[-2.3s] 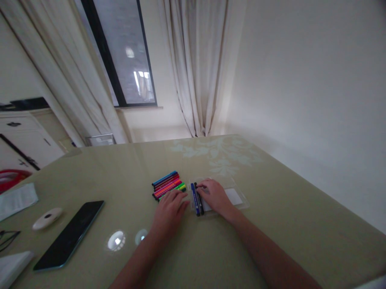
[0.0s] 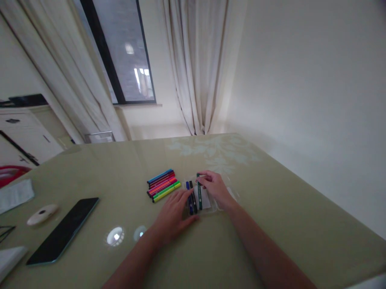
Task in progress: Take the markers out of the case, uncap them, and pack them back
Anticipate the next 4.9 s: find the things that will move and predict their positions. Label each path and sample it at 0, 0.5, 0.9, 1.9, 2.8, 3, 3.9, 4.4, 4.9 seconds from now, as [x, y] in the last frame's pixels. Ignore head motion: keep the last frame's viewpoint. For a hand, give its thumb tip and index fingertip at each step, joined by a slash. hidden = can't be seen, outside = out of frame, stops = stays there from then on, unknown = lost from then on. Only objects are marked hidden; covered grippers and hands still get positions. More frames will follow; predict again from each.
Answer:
dark green marker: [200, 193] [196, 197] [194, 197] [190, 194] stops
yellow marker: [167, 192] [167, 192] [167, 192] [170, 188] [182, 186] [182, 188] [199, 195] stops
left hand: [197, 217]/[195, 190] [197, 215]/[198, 197] [196, 215]/[200, 198] [170, 191]/[169, 187] [183, 196]/[186, 190] [183, 196]/[187, 192] [195, 214]/[202, 201] stops
right hand: [197, 178]/[196, 174] [196, 182]/[193, 177] [195, 184]/[192, 180] [199, 182]/[195, 182] [197, 174]/[198, 173] [194, 177]/[195, 175] [199, 180]/[198, 178] [199, 185]/[197, 186] [199, 185]/[196, 184]

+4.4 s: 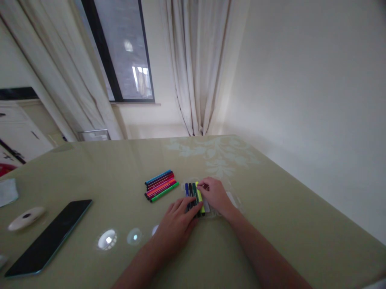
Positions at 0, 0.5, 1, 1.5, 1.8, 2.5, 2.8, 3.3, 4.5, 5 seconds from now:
bright green marker: [165, 192] [165, 192] [165, 192] [165, 192] [169, 189] [185, 193] [211, 188] [203, 201] stops
magenta marker: [162, 190] [162, 190] [162, 190] [162, 190] [162, 190] [162, 190] [162, 190] [162, 190] [169, 189] [191, 187]
left hand: [194, 218]/[204, 204] [196, 219]/[203, 202] [196, 218]/[203, 204] [198, 218]/[204, 203] [164, 194]/[164, 191] [183, 195]/[183, 195] [200, 223]/[205, 204] [198, 219]/[204, 206] [162, 193]/[162, 195] [188, 200]/[188, 196]
right hand: [199, 187]/[197, 188] [199, 187]/[196, 186] [200, 187]/[195, 185] [199, 187]/[194, 185] [199, 186]/[195, 184] [192, 181]/[191, 183] [211, 168]/[208, 169] [199, 183]/[198, 182] [198, 183]/[197, 185] [193, 181]/[191, 182]

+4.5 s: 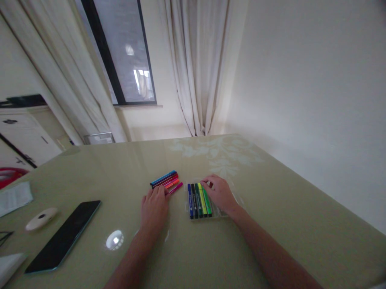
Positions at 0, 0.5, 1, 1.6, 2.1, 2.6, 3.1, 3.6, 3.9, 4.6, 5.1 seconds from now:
clear plastic marker case: [216, 200] [216, 200] [216, 200] [216, 200] [212, 203] [200, 210] [198, 212] [197, 212] [197, 212] [196, 208] [196, 208]
magenta marker: [174, 189] [196, 186] [210, 195] [207, 201] [192, 215] stops
orange marker: [171, 184] [171, 184] [171, 184] [171, 184] [171, 184] [169, 188] [169, 189] [193, 189] [203, 193] [198, 206] [199, 208]
left hand: [167, 194]/[167, 195] [192, 199]/[192, 196] [206, 222]/[208, 204] [202, 220]/[212, 207] [170, 192]/[172, 187] [160, 190]/[159, 193] [159, 192]/[160, 194] [191, 198]/[192, 196] [207, 234]/[200, 196] [203, 231]/[200, 200] [203, 231]/[202, 212]
right hand: [202, 183]/[201, 185] [197, 181]/[196, 182] [207, 181]/[206, 178] [206, 188]/[204, 188] [205, 186]/[203, 189] [193, 193]/[189, 194] [192, 193]/[189, 192] [195, 182]/[194, 184] [201, 181]/[200, 176] [194, 191]/[192, 187] [196, 195]/[197, 198]

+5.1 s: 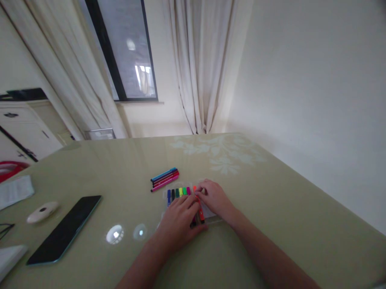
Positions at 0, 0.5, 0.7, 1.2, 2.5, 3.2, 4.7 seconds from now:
pink marker: [165, 183] [168, 182] [169, 182] [196, 188] [203, 201] stops
red marker: [166, 180] [166, 180] [166, 180] [166, 180] [166, 180] [169, 179] [207, 203]
left hand: [203, 229]/[203, 210] [159, 186]/[159, 185] [159, 187]/[158, 189] [192, 198]/[191, 197] [210, 228]/[208, 221] [163, 184]/[163, 185] [206, 226]/[212, 210]
right hand: [197, 193]/[197, 196] [197, 190]/[196, 193] [197, 188]/[197, 192] [202, 174]/[199, 176] [200, 190]/[198, 192] [200, 184]/[197, 185] [202, 189]/[198, 185]

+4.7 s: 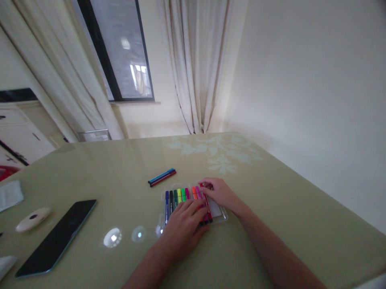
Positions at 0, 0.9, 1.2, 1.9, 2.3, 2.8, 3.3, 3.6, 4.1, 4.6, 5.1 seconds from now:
brown marker: [163, 179] [165, 183] [183, 184] [216, 193] [210, 202] stops
dark purple marker: [162, 177] [162, 177] [162, 177] [162, 177] [162, 177] [162, 177] [166, 181] [181, 178] [211, 192] [213, 202] [213, 202]
left hand: [205, 226]/[211, 210] [157, 189]/[157, 188] [177, 189]/[177, 187] [207, 226]/[212, 207] [205, 224]/[212, 210] [163, 186]/[164, 178] [155, 189]/[156, 188] [171, 186]/[173, 183] [211, 227]/[217, 209] [205, 224]/[218, 213] [205, 226]/[219, 212]
right hand: [200, 189]/[197, 185] [201, 185]/[198, 186] [198, 179]/[195, 184] [207, 177]/[206, 175] [205, 188]/[204, 189] [205, 185]/[203, 187] [202, 183]/[201, 184] [199, 176]/[197, 180] [206, 179]/[202, 176] [208, 188]/[204, 185] [208, 188]/[205, 184]

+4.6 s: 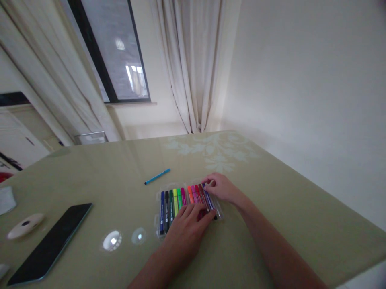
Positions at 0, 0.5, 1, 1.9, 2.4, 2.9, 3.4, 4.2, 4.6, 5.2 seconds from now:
clear plastic marker case: [190, 206] [190, 206] [190, 206] [190, 206] [189, 207] [178, 203] stops
dark purple marker: [210, 201] [210, 201] [209, 200] [195, 190] stops
light blue marker: [157, 177] [157, 177] [157, 177] [162, 178] [210, 185] [204, 195] [202, 193] stops
left hand: [202, 224]/[216, 211] [203, 225]/[216, 211] [205, 224]/[216, 212] [154, 183]/[156, 182] [208, 224]/[211, 199] [195, 218]/[206, 201] [196, 219]/[208, 206] stops
right hand: [205, 187]/[202, 185] [206, 187]/[202, 184] [204, 187]/[202, 186] [199, 181]/[198, 184] [206, 167]/[202, 169] [199, 177]/[198, 178] [199, 180]/[196, 177] [195, 181]/[195, 177] [199, 182]/[195, 180] [199, 182]/[197, 186]

